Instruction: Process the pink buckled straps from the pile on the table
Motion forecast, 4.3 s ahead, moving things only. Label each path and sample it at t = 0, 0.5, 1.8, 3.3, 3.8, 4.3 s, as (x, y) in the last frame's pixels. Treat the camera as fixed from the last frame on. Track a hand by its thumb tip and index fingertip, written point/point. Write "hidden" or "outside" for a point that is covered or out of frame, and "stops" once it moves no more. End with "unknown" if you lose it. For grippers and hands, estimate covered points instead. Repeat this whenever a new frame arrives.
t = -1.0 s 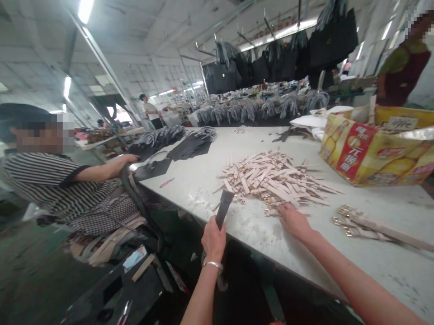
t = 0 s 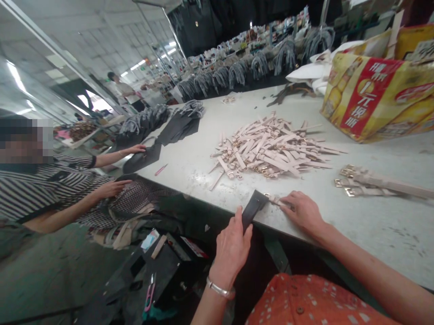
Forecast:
black handheld nozzle tool: (252, 209) (261, 198) (271, 201) (278, 222) (285, 220) (263, 210)
pink buckled strap: (280, 203) (279, 202) (284, 206) (300, 216) (300, 215) (290, 217)
left hand: (248, 228)/(241, 210) (259, 215)/(253, 207) (266, 221)/(261, 211) (263, 240)/(262, 231) (269, 235)/(269, 226) (252, 227)/(249, 220)
right hand: (282, 206)/(281, 204) (282, 208)/(280, 204) (286, 213)/(289, 208) (302, 217)/(296, 213) stops

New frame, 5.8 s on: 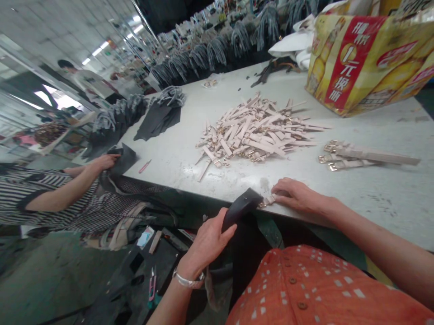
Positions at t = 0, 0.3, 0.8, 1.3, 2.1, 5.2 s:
black handheld nozzle tool: (241, 208) (237, 209) (244, 205) (252, 201) (265, 199) (246, 211)
pink buckled strap: (273, 200) (275, 196) (277, 197) (279, 196) (284, 191) hidden
left hand: (234, 227)/(231, 223) (231, 229)/(229, 224) (235, 225)/(232, 220) (243, 218)/(240, 209) (252, 218)/(249, 209) (239, 232)/(240, 219)
right hand: (277, 199)/(274, 196) (285, 198)/(285, 202) (282, 199)/(278, 196) (284, 201)/(277, 189) (282, 200)/(278, 189) (285, 133)/(287, 132)

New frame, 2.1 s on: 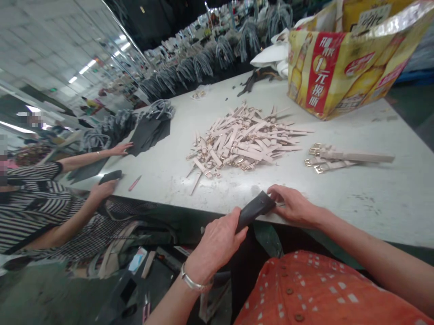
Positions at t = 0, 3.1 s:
black handheld nozzle tool: (255, 209) (239, 223)
left hand: (244, 230)/(240, 221) (233, 246)/(233, 232)
right hand: (273, 208)/(269, 197) (271, 140)/(273, 138)

